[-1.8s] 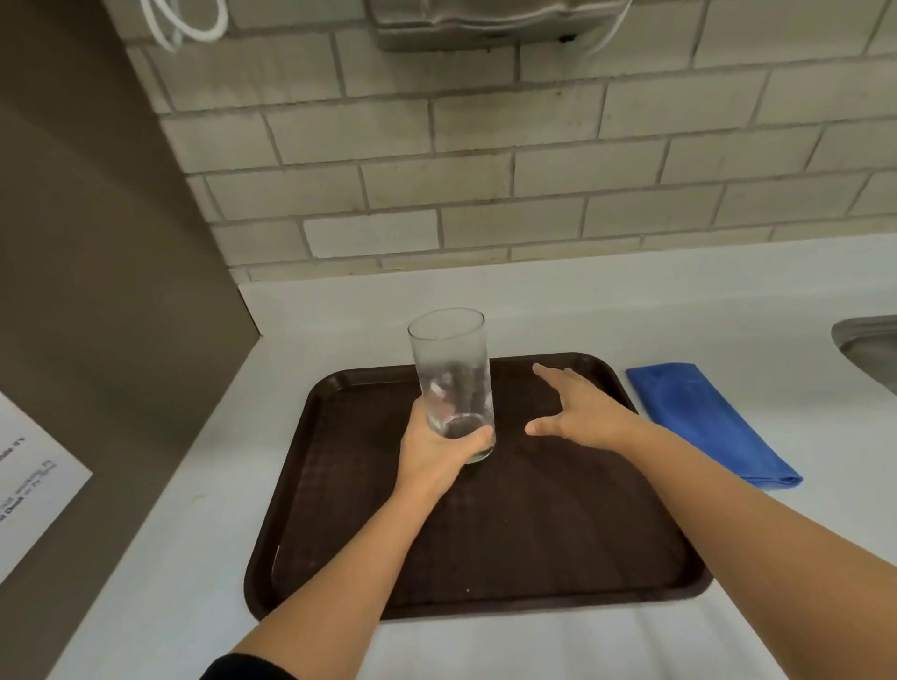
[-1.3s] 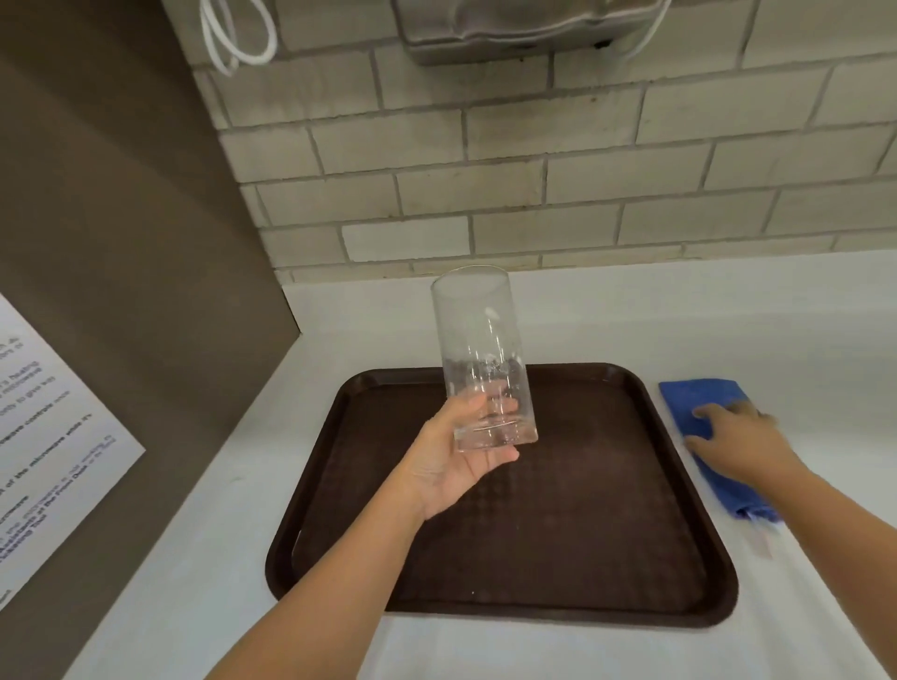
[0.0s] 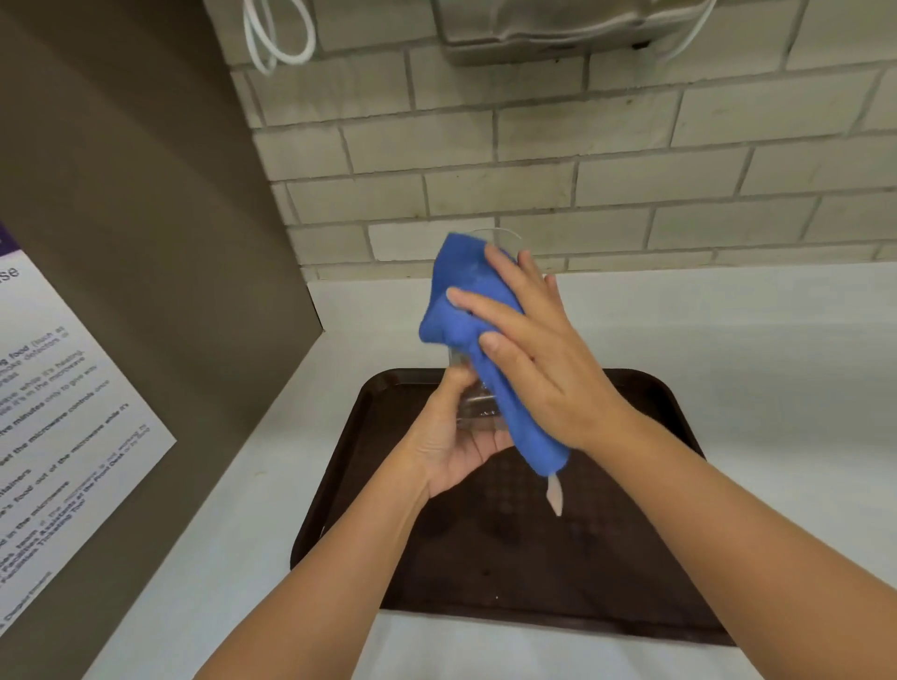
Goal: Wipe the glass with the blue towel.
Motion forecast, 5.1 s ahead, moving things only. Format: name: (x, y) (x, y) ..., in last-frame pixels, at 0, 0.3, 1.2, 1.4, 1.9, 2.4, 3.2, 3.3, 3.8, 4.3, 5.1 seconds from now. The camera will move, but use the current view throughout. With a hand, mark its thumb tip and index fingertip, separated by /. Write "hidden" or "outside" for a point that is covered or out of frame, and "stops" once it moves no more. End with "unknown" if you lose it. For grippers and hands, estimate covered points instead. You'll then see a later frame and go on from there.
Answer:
clear drinking glass: (479, 358) (483, 346) (493, 332) (512, 315) (503, 295) (507, 306) (477, 316) (458, 328) (475, 334) (475, 323) (502, 324)
blue towel: (488, 344) (509, 311) (536, 358) (547, 362) (543, 336) (567, 288) (525, 358) (501, 359) (534, 371) (514, 285) (548, 357)
left hand: (501, 358)/(531, 357) (499, 375)/(537, 378) (499, 372)/(539, 374) (527, 332)/(503, 322) (536, 336)/(507, 321) (512, 318)/(553, 337) (502, 316)/(501, 319) (470, 330)/(504, 346) (470, 323)/(520, 331) (462, 312)/(524, 316) (504, 330)/(456, 289)
right hand: (481, 327)/(454, 279) (512, 285)/(500, 240) (541, 319)/(509, 322) (560, 304)/(518, 312) (550, 308)/(564, 248) (565, 249)/(560, 222) (520, 342)/(530, 281) (494, 348)/(505, 280) (524, 341)/(494, 328) (509, 250)/(504, 229) (563, 287)/(533, 290)

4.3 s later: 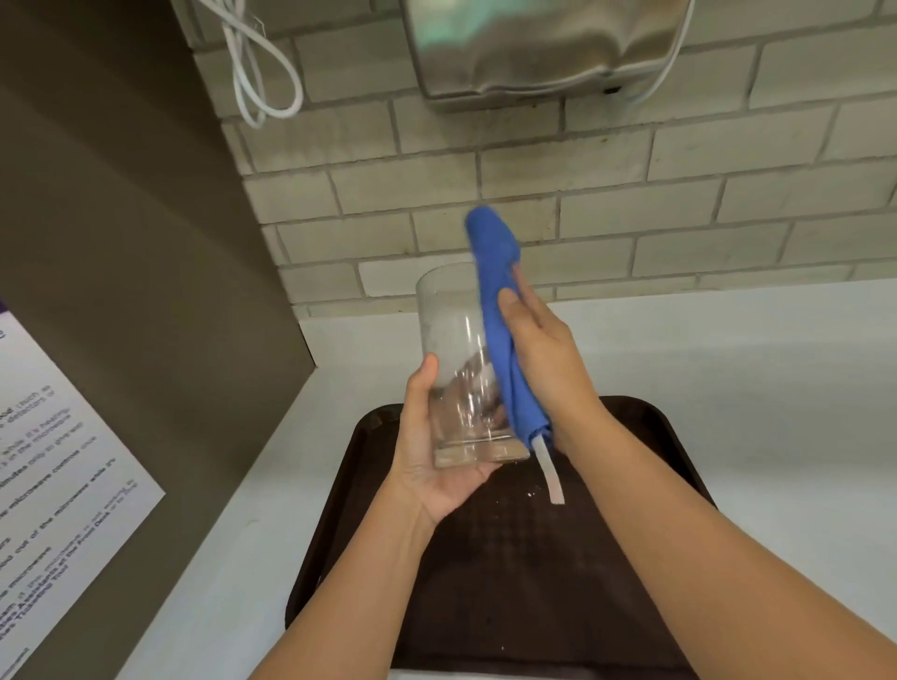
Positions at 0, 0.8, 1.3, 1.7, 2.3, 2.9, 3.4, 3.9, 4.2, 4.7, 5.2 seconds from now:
clear drinking glass: (467, 365) (495, 364) (448, 364) (456, 391) (443, 379) (445, 351) (419, 361) (417, 350) (416, 344) (436, 332) (426, 357)
blue towel: (503, 329) (538, 396) (492, 421) (442, 340) (497, 385) (483, 408) (443, 322) (459, 384) (468, 345) (492, 423) (562, 437)
left hand: (453, 356)/(515, 355) (496, 371)/(447, 330) (479, 359)/(511, 373) (421, 338)/(485, 346) (409, 343)/(484, 358) (470, 348)/(425, 341) (430, 321)/(479, 319) (433, 338)/(476, 332) (429, 324)/(464, 310) (449, 317)/(455, 303) (444, 344)/(427, 321)
right hand: (497, 292)/(491, 270) (552, 325)/(523, 327) (490, 405)/(492, 340) (436, 312)/(431, 259) (492, 348)/(462, 352) (489, 350)/(474, 334) (429, 277)/(450, 226) (439, 349)/(451, 295) (451, 284)/(436, 279) (471, 352)/(453, 382) (560, 375)/(533, 389)

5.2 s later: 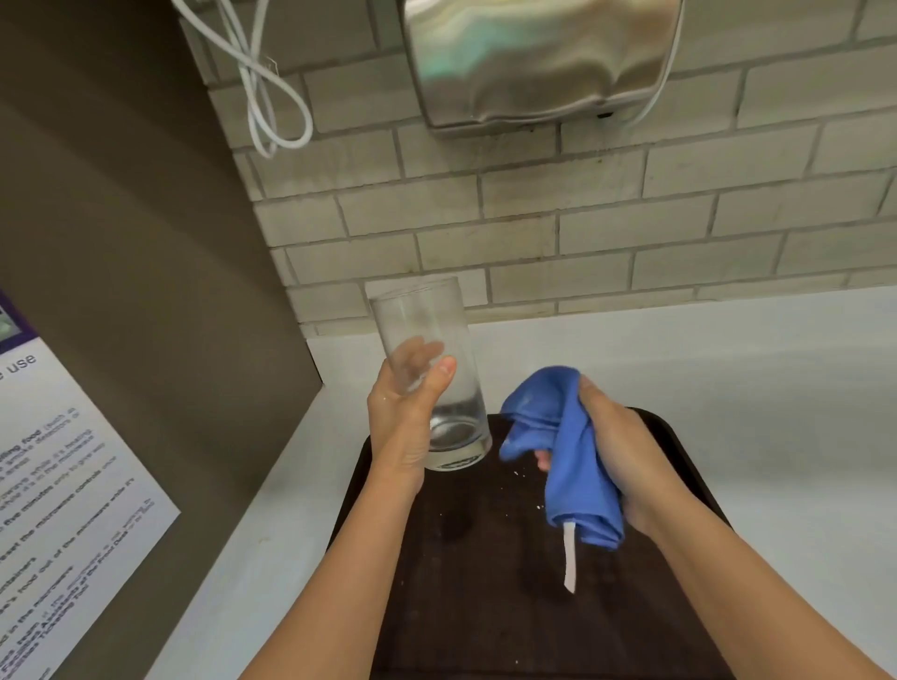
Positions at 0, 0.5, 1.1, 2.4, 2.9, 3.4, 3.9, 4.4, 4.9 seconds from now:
clear drinking glass: (435, 373) (462, 401) (457, 358) (486, 366) (492, 353) (467, 335) (506, 339) (500, 312) (483, 309)
blue towel: (569, 449) (460, 337) (503, 369) (487, 330) (476, 338) (501, 335) (561, 343) (543, 320) (532, 269)
left hand: (452, 360)/(435, 338) (457, 348)/(503, 355) (478, 319)/(508, 330) (547, 394)/(497, 334) (517, 423)/(501, 384) (502, 356)/(519, 337) (525, 364)/(524, 343) (533, 314)/(479, 310) (512, 319)/(526, 335)
right hand: (565, 388)/(539, 402) (456, 306)/(457, 260) (474, 341)/(501, 286) (489, 334)/(470, 277) (473, 348)/(446, 315) (501, 322)/(473, 280) (579, 298)/(532, 316) (565, 272)/(524, 287) (543, 217)/(509, 254)

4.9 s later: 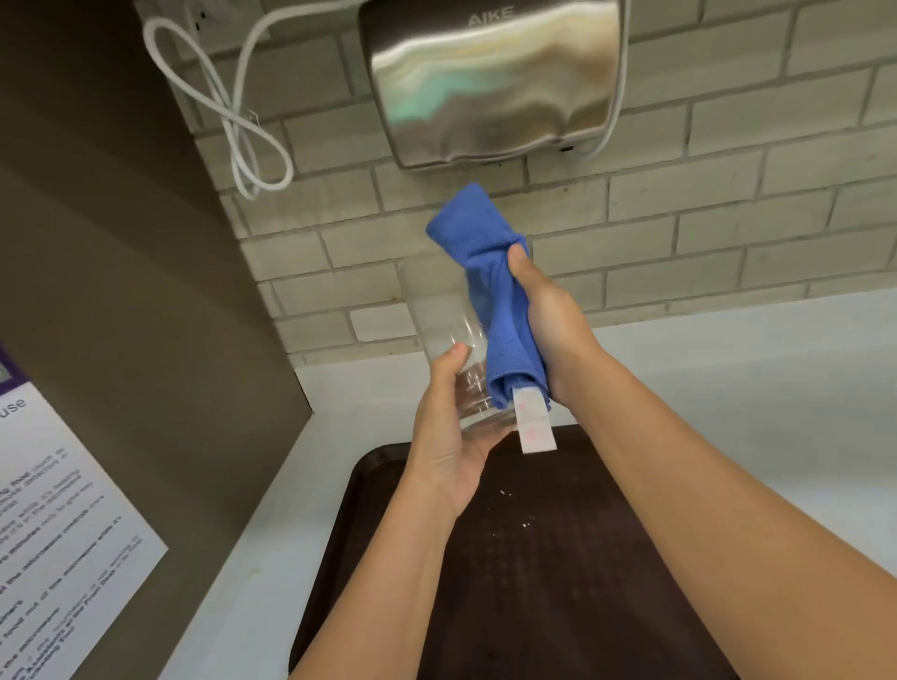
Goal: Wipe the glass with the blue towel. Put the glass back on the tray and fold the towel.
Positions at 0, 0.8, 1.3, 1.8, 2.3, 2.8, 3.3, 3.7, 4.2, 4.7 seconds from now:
clear drinking glass: (453, 336) (433, 385) (485, 458) (493, 462) (496, 452) stops
blue towel: (498, 297) (564, 460) (643, 417) (646, 420) (654, 431) (671, 402) (832, 463) (796, 525) (746, 506) (736, 504)
left hand: (480, 344)/(495, 359) (473, 403)/(417, 374) (521, 497)/(472, 444) (526, 501)/(484, 449) (562, 452)/(509, 393) (673, 330)/(677, 326) (802, 404)/(804, 375) (729, 444)/(733, 453) (676, 426)/(665, 433) (691, 447)/(685, 447)
right hand: (504, 249)/(476, 284) (559, 382)/(534, 412) (673, 354)/(628, 365) (678, 359)/(632, 370) (677, 362)/(630, 386) (731, 355)/(741, 317) (858, 411)/(874, 393) (779, 447)/(772, 443) (723, 441)/(737, 440) (735, 457)/(725, 456)

